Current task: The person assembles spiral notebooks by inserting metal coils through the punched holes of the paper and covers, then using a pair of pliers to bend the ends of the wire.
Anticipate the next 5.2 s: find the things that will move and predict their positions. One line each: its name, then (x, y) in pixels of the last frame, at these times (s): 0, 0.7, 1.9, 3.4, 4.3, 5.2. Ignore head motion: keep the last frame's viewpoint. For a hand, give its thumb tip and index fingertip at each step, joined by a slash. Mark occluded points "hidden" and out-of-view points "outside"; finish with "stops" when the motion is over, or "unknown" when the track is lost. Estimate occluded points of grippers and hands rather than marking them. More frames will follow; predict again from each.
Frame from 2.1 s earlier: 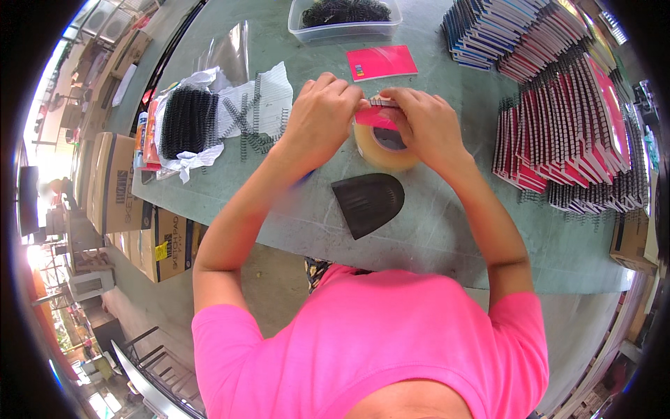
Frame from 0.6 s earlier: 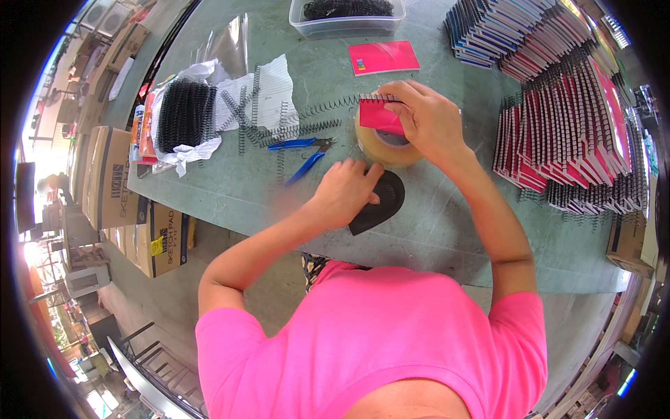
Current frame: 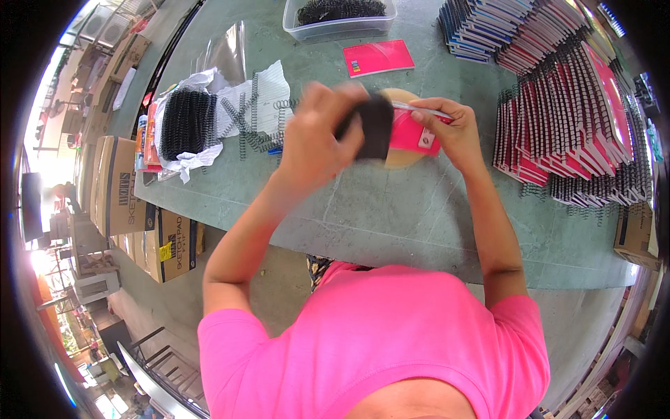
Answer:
small pink notebook: (406, 128) (394, 125) (385, 123) stops
black rubber pad: (366, 128) (344, 161) (344, 161) (335, 155) (364, 199) (353, 194)
blue-handled pliers: (277, 152) (277, 152) (277, 152) (277, 152) (277, 152) (338, 144)
black spiral coil: (340, 103) (336, 109) (360, 110) (339, 112) (334, 109) (332, 110)
left hand: (357, 129)/(364, 101) (374, 109)/(376, 98) (365, 113)/(368, 104) (331, 157)/(317, 134) (361, 172)/(358, 149) (327, 167)/(323, 150)
right hand: (412, 115)/(409, 105) (411, 127)/(396, 110) (390, 118)/(384, 103) (373, 116)/(374, 113) (389, 111)/(386, 102) (374, 112)/(382, 107)

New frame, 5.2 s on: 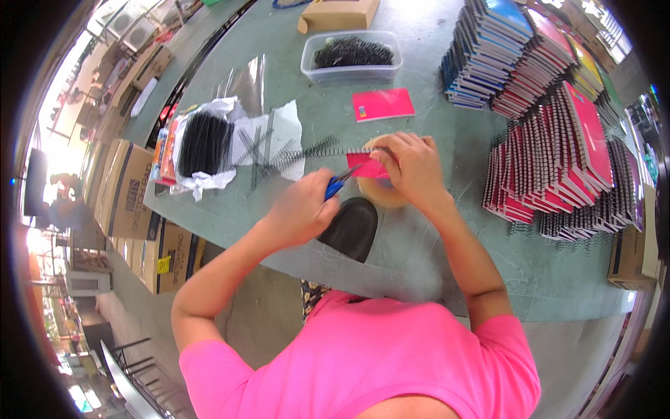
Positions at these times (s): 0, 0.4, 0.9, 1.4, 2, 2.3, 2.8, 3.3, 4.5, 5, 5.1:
small pink notebook: (377, 166) (374, 166) (367, 167) (373, 173) (372, 168) (391, 168) (393, 171) (402, 170) (405, 175) (408, 174) (399, 174)
black rubber pad: (352, 228) (352, 228) (352, 228) (352, 228) (345, 230) (358, 216) (365, 180) (379, 180) (379, 157) (388, 164) (397, 220)
blue-handled pliers: (338, 182) (352, 166) (314, 190) (292, 185) stops
black spiral coil: (335, 152) (339, 148) (336, 154) (352, 152) (338, 157) (351, 153) (367, 147) (370, 154) hidden hidden (378, 162)
left hand: (327, 202)/(325, 187) (342, 179)/(332, 166) (324, 197)/(311, 186) (346, 159)/(346, 144) (342, 209)/(341, 184) (350, 183)/(354, 163) (357, 171)/(357, 150) (366, 170)/(371, 149) (382, 167)/(391, 150) (387, 169)/(393, 150) (394, 181)/(403, 164)
right hand: (372, 156)/(379, 151) (371, 161)/(378, 153) (370, 164)/(371, 154) (376, 160)/(374, 154) (391, 168)/(391, 154) (408, 175)/(406, 156) (403, 174)/(403, 158) (406, 172)/(403, 159) (412, 176)/(408, 162) (415, 178)/(412, 163) (414, 182)/(410, 164)

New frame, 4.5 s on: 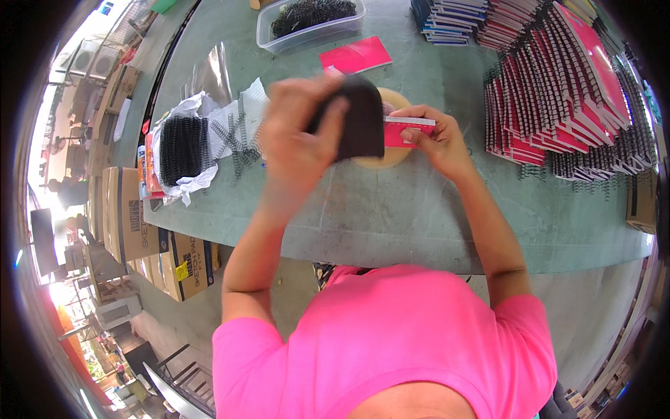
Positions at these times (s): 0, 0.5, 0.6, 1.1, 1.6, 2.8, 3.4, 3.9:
black rubber pad: (352, 118) (365, 125) (389, 185) (394, 202) stops
black spiral coil: hidden hidden (359, 123) (364, 121) (381, 113) (389, 112) (371, 118) (375, 110)
left hand: (361, 128)/(365, 108) (367, 130)/(368, 108) (378, 141)/(384, 121) (396, 171)/(401, 151) (381, 127)/(384, 102) (380, 126)/(377, 107) (392, 123)/(387, 112) (402, 123)/(399, 110)
right hand: (399, 132)/(393, 116) (404, 134)/(397, 117) (403, 137)/(395, 119) (402, 138)/(390, 111) (411, 130)/(403, 117) (406, 125)/(396, 108) (418, 127)/(406, 116) (417, 133)/(411, 124)

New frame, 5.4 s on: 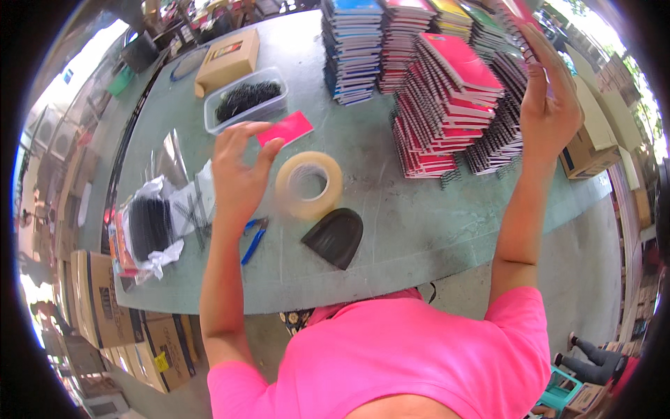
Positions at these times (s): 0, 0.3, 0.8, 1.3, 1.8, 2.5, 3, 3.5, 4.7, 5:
small pink notebook: (517, 13) (484, 56) hidden hidden hidden hidden hidden hidden hidden hidden
small pink notebook: (285, 130) (293, 126) (290, 125) (327, 126) (306, 173) (296, 177) (298, 178) (299, 180) (292, 182) (299, 180)
black spiral coil: (505, 17) (467, 60) hidden hidden hidden hidden hidden hidden hidden hidden
black spiral coil: hidden hidden hidden (226, 207) (226, 207) (256, 193) (262, 183) (265, 188) (261, 190) (254, 195)
left hand: (273, 143)/(260, 126) (281, 149)/(277, 144) (282, 150)/(281, 141) (299, 166)/(298, 157) (226, 187)/(216, 190) (268, 186)/(262, 178) (267, 179)/(267, 186) (273, 187)/(264, 174) (275, 184)/(265, 179) (326, 217)/(309, 204)
right hand: (519, 69)/(513, 38) (466, 102)/(474, 65) (448, 121)/(450, 89) (326, 116)/(321, 117) (301, 170)/(307, 163) (286, 172)/(280, 166) (286, 173)/(283, 171) (291, 174)/(285, 171) (281, 173)/(277, 166) (286, 171)/(285, 163)

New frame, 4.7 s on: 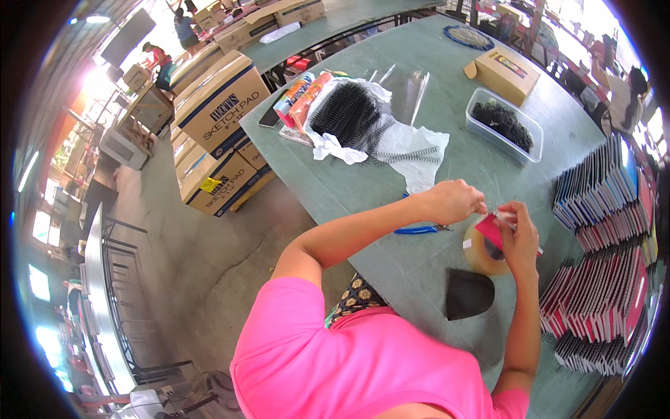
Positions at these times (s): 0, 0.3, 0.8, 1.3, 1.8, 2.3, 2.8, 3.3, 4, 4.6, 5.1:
small pink notebook: (495, 230) (499, 235) (502, 238) (508, 236) (518, 256) (514, 246) (501, 234) (516, 249) hidden hidden hidden
black rubber pad: (468, 294) (468, 294) (477, 255) (495, 244) (514, 254) (473, 294) stops
roll of clear packing tape: (490, 248) (490, 248) (490, 248) (490, 248) (490, 248) (490, 248) (490, 248) (490, 248) (490, 248) (490, 239) (445, 210)
black spiral coil: (471, 207) (465, 204) (476, 188) (502, 212) (494, 218) (508, 225) (500, 221) (520, 237) hidden hidden hidden
left hand: (487, 218)/(482, 205) (480, 274)/(482, 254) (473, 232)/(487, 216) (491, 224)/(507, 213) (512, 235)/(529, 224) (511, 240)/(526, 234) (525, 265)/(532, 261) (513, 239)/(527, 221) (619, 347)/(627, 322) (483, 268)/(494, 241) (476, 223)/(465, 195)
right hand: (499, 218)/(501, 210) (502, 221)/(507, 216) (516, 248)/(518, 236) (511, 251)/(515, 238) (507, 253)/(508, 238) (516, 252)/(519, 236) (512, 257)/(508, 252) (521, 264)/(517, 258) outside outside unknown

